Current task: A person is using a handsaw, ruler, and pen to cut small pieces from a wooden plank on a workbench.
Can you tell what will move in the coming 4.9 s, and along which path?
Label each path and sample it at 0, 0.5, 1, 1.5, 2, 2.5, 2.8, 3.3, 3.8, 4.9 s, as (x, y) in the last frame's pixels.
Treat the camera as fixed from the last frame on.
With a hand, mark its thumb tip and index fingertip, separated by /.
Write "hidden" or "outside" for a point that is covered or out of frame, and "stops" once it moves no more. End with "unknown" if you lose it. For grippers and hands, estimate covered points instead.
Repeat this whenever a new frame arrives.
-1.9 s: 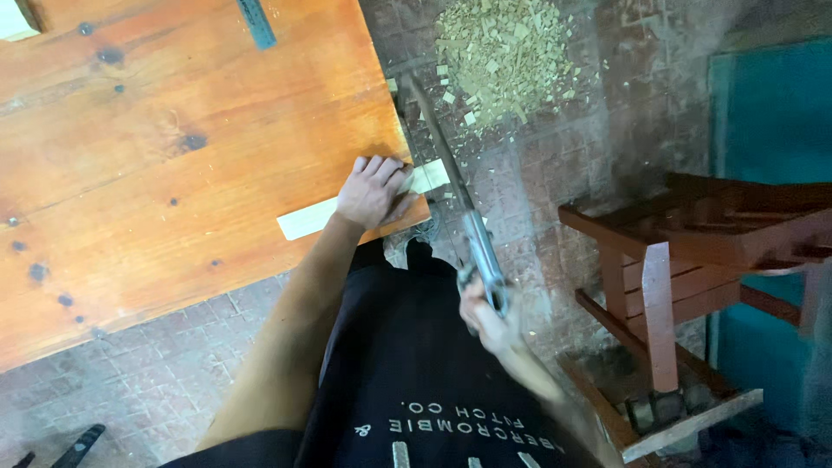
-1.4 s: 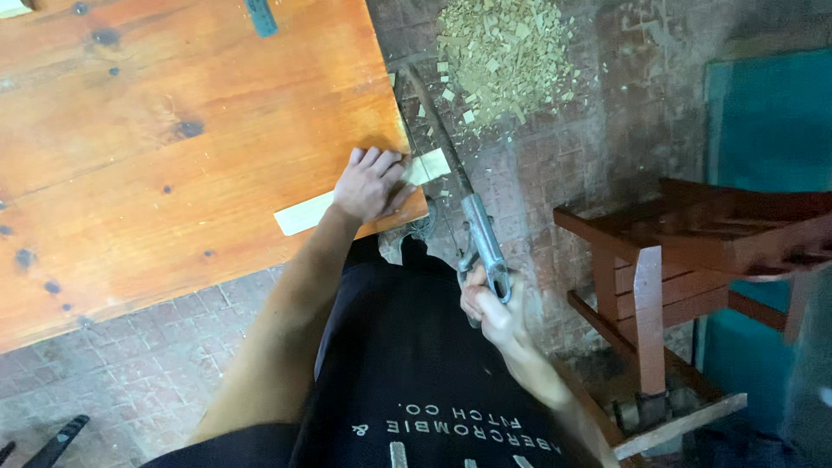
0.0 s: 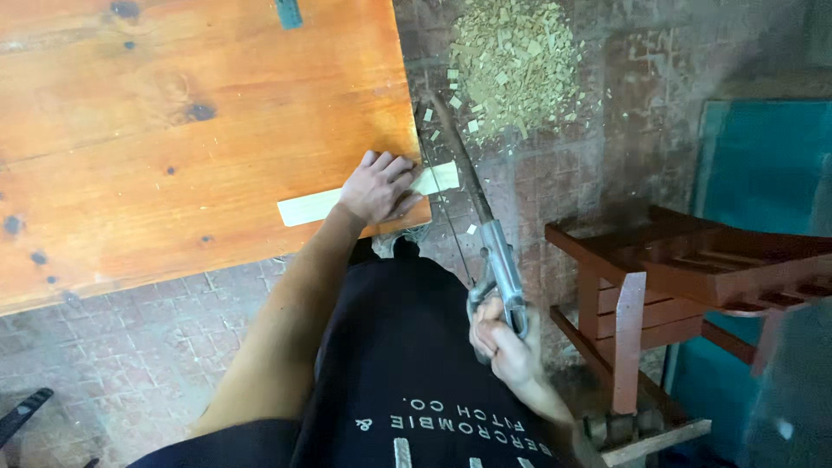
hacksaw with gray handle: (486, 221) (471, 193) (461, 166) (481, 208) (486, 205) (457, 165) (465, 161) (477, 183) (502, 240) (500, 235)
left hand: (422, 195)/(419, 170) (417, 194)/(406, 181) (419, 194)/(407, 182) (418, 196)/(414, 179) (421, 193)/(411, 179) (426, 203)/(417, 185) (427, 204)/(421, 183) (420, 197)/(418, 180) (426, 198)/(423, 170) (418, 198)/(414, 184)
right hand: (471, 317)/(490, 333) (473, 273)/(475, 288) (456, 237)/(465, 250) (473, 285)/(484, 301) (478, 293)/(489, 305) (455, 232)/(462, 241) (456, 219)/(468, 233) (471, 235)/(477, 258) (499, 330)/(511, 335) (492, 317)/(503, 330)

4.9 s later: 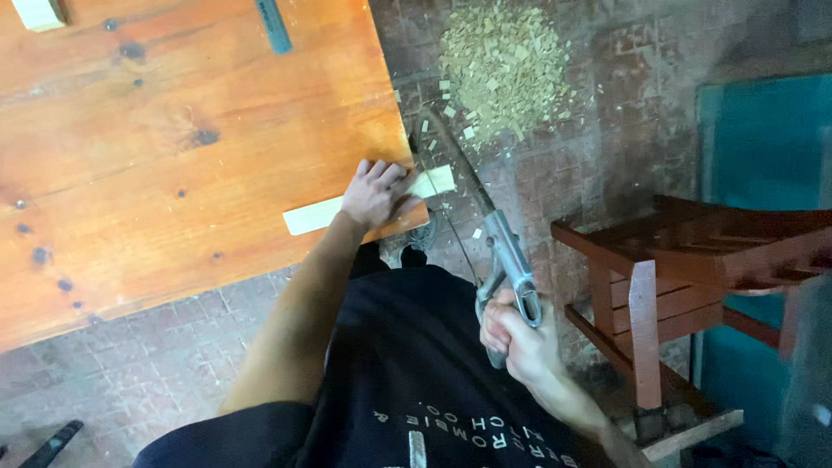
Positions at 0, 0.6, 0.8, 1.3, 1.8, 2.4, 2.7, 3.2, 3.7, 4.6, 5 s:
hacksaw with gray handle: (486, 226) (489, 221) (502, 218) (489, 230) (493, 228) (497, 218) (485, 218) (484, 213) (491, 199) (458, 53) (486, 172)
left hand: (411, 203)/(406, 190) (413, 199)/(404, 187) (414, 193)/(408, 180) (419, 195)/(415, 170) (418, 195)/(415, 169) (417, 196)/(416, 169) (418, 196)/(419, 169) (417, 197)/(415, 173) (414, 204)/(400, 191) (420, 198)/(416, 173) (417, 196)/(407, 180)
right hand: (486, 306)/(498, 317) (491, 295)/(511, 326) (498, 298)/(523, 329) (491, 317)/(505, 331) (494, 306)/(510, 316) (501, 290)/(523, 316) (496, 296)/(516, 316) (496, 282)/(521, 305) (520, 245)/(544, 282) (444, 50)/(457, 76) (493, 263)/(500, 259)

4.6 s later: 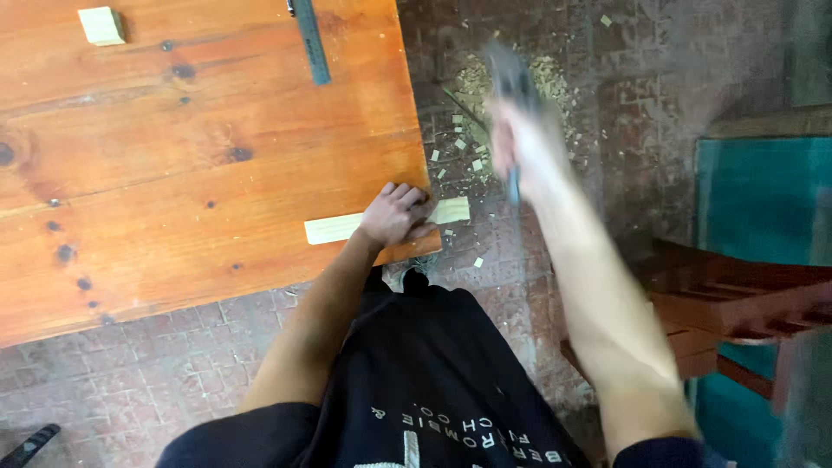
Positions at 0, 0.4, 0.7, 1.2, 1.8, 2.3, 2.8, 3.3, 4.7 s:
hacksaw with gray handle: (491, 104) (502, 207) (488, 225) (484, 226) (474, 214) (463, 194) (460, 190) (464, 181) (466, 165)
right hand: (479, 100)/(489, 123) (503, 294)/(510, 290) (490, 321)/(495, 328) (483, 315)/(490, 324) (474, 309)/(479, 307) (452, 284)/(462, 290) (445, 280)/(458, 291) (466, 275)/(477, 277) (470, 243)/(477, 255)

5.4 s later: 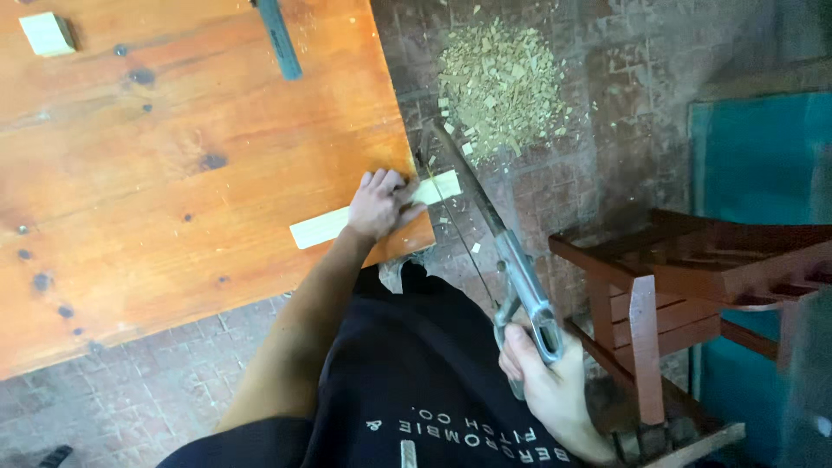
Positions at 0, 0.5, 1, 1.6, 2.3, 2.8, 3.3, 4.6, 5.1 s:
hacksaw with gray handle: (494, 247) (470, 184) (451, 160) (450, 164) (445, 164) (457, 187) (480, 212) (467, 206) (445, 159)
right hand: (508, 325)/(506, 338) (469, 246)/(483, 271) (449, 218)/(463, 238) (449, 224)/(460, 240) (445, 224)/(456, 237) (462, 244)/(474, 261) (477, 288)/(493, 308) (462, 268)/(477, 290) (445, 218)/(458, 231)

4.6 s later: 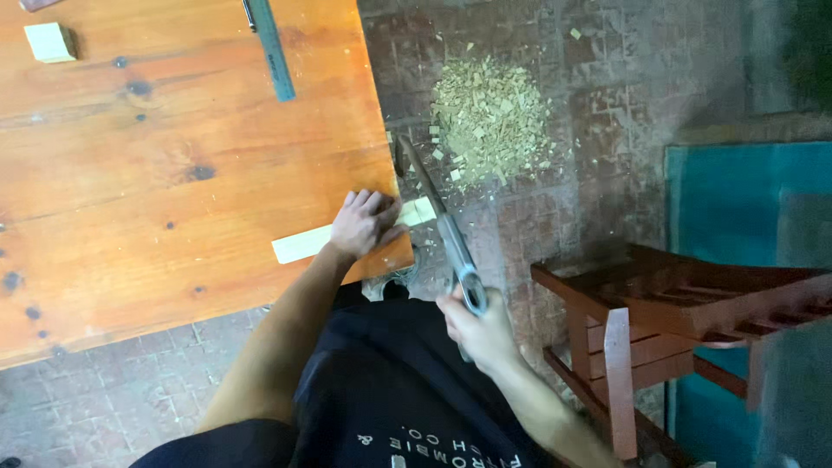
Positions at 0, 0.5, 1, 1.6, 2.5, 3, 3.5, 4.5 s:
hacksaw with gray handle: (443, 231) (428, 185) (437, 202) (441, 213) (429, 185) (423, 188) (462, 242) (436, 190)
right hand: (435, 291)/(448, 313) (424, 242)/(435, 255) (431, 251)/(448, 268) (432, 270)/(450, 282) (423, 221)/(441, 236) (420, 231)/(438, 246) (450, 292)/(473, 316) (431, 249)/(443, 263)

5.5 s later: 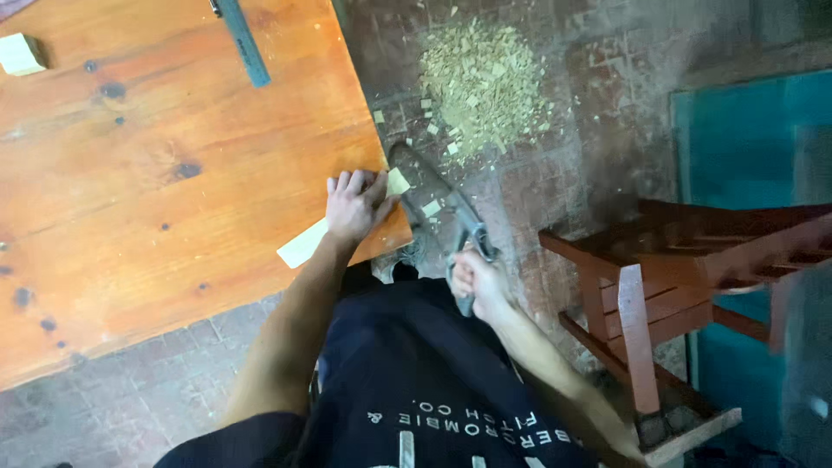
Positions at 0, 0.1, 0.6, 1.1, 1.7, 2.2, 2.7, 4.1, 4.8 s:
hacksaw with gray handle: (449, 218) (476, 200) (420, 170) (282, 61) (305, 48) (354, 82) stops
thin pale wooden plank: (343, 218) (346, 217) (339, 218) (325, 230) (331, 225) (314, 215) stops
small square wood piece: (432, 208) (432, 208) (432, 208) (432, 208) (432, 208) (432, 208) (432, 208) (474, 230) (500, 248)
left hand: (394, 193)/(387, 172) (394, 199)/(388, 176) (398, 212)/(391, 188) (375, 230)/(362, 218) (344, 228)/(345, 220) (452, 240)/(459, 224) (431, 250)/(433, 234) (441, 237)/(441, 229) (486, 245)/(478, 243)
right hand: (450, 247)/(475, 267) (467, 245)/(487, 269) (425, 256)/(438, 271) (345, 179)/(352, 180) (313, 177)/(330, 160) (457, 257)/(466, 257) (440, 287)/(442, 291) (468, 235)/(478, 230) (491, 258)/(505, 239)

